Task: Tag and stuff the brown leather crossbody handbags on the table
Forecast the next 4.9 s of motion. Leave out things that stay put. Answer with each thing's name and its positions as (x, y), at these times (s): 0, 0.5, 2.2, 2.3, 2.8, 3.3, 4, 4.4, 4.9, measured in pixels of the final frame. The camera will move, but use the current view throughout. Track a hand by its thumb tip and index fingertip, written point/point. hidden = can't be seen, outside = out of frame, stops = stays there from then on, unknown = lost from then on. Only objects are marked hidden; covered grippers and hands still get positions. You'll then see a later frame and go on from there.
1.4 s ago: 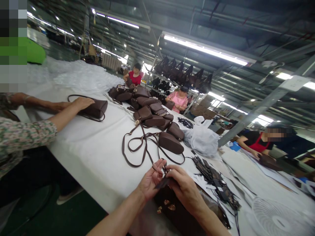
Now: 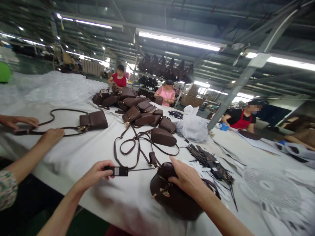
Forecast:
brown leather crossbody handbag: (178, 193) (183, 195) (191, 198) (203, 206) (174, 188) (176, 194) (173, 186) (170, 187) (173, 191)
black hang tag with cord: (118, 171) (160, 224) (154, 202) (152, 201) (144, 197) (138, 193) (137, 191) (136, 190) (138, 194)
left hand: (119, 179)/(121, 177) (160, 144)/(162, 150) (178, 126)/(179, 121) (181, 125)/(181, 121) (141, 110)/(138, 119) (188, 129)/(181, 132) (161, 120)/(160, 128) (147, 116)/(143, 122) unknown
right hand: (172, 178)/(167, 162) (174, 188)/(172, 179) (227, 155)/(212, 144) (194, 137)/(181, 140) (200, 171)/(202, 181) (174, 131)/(183, 140) (172, 140)/(177, 148) (191, 157)/(194, 165) (176, 140)/(178, 133)

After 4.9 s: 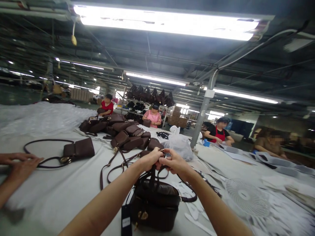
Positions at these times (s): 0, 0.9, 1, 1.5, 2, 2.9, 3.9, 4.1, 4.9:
brown leather crossbody handbag: (155, 205) (161, 202) (162, 199) (166, 200) (163, 199) (156, 210) (154, 214) (152, 212) (155, 210)
black hang tag with cord: (127, 220) (145, 217) (146, 216) (151, 215) (146, 202) (130, 227) stops
white paper wrapping strip: hidden hidden hidden hidden (214, 206) (176, 196) (177, 203) (171, 198) (173, 199)
right hand: (158, 160)/(161, 154) (191, 170)/(191, 176) (199, 197)/(202, 202) (199, 209)/(200, 206) (218, 199)/(222, 206) (191, 211)/(190, 206) (164, 170)/(164, 180) (163, 167)/(166, 177) (160, 178)/(160, 174)

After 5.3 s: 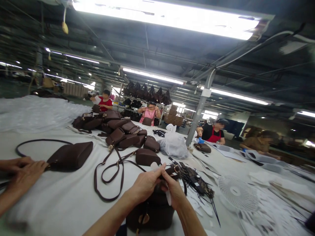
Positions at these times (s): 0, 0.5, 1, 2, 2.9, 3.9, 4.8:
brown leather crossbody handbag: (150, 211) (153, 209) (155, 209) (156, 208) (154, 208) (157, 207) (159, 209)
black hang tag with cord: (122, 231) (122, 231) (122, 231) (122, 231) (122, 231) (126, 222) outside
white paper wrapping strip: (167, 194) (165, 187) (162, 181) (161, 171) (160, 175) (162, 160) (147, 155)
left hand: (158, 181)/(165, 164) (159, 168)/(162, 171) (158, 167)/(158, 175) (157, 171)/(160, 177) (156, 174)/(156, 180) (167, 168)/(163, 182) (154, 159)/(154, 162)
right hand: (160, 173)/(161, 173) (159, 165)/(159, 167) (158, 181)/(157, 180) (159, 171)/(160, 167) (162, 167)/(160, 172) (161, 152)/(160, 155) (186, 170)/(187, 176)

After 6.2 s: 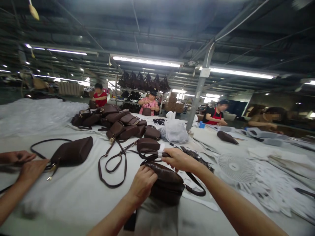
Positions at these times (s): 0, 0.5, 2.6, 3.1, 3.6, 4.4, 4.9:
brown leather crossbody handbag: (163, 184) (164, 189) hidden (158, 180) (164, 181) (167, 181) (169, 181)
black hang tag with cord: (130, 222) hidden (137, 197) stops
white paper wrapping strip: (161, 151) (159, 164) hidden hidden hidden hidden hidden
left hand: (152, 181)/(156, 181) (161, 191)/(160, 178) unknown
right hand: (163, 160)/(164, 162) (163, 173)/(161, 172) unknown

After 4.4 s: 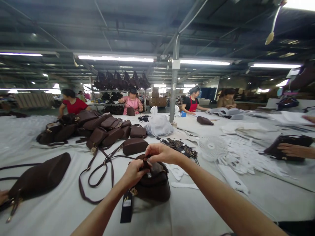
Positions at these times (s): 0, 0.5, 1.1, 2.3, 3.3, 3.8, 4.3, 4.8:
brown leather crossbody handbag: (152, 182) (154, 180) (163, 180) (155, 179) (170, 186) (170, 185) (171, 185) (175, 191)
black hang tag with cord: (127, 207) (127, 207) hidden (132, 200) hidden hidden hidden (133, 223)
left hand: (148, 169)/(151, 168) (138, 161)/(143, 160) (151, 170)/(154, 162) (164, 176)/(167, 181) (166, 171)/(169, 173) (164, 171)/(169, 172) (154, 170)/(158, 173) (159, 183)/(162, 185)
right hand: (149, 163)/(147, 156) (161, 176)/(155, 162) (167, 176)/(168, 173) (158, 184)/(158, 181) (176, 182)/(176, 178) (176, 181)/(174, 181) unknown

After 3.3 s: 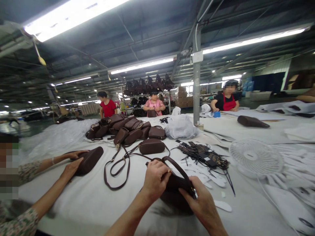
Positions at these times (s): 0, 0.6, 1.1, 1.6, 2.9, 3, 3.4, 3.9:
brown leather crossbody handbag: (173, 189) (173, 187) (174, 187) (178, 195) (171, 191) (170, 191) (164, 195) (167, 191)
black hang tag with cord: hidden hidden hidden (126, 208) (115, 204) (114, 204) (123, 203) (116, 193)
left hand: (169, 171)/(172, 174) (168, 171)/(173, 174) (158, 168)/(161, 172) (160, 182)/(161, 184) unknown

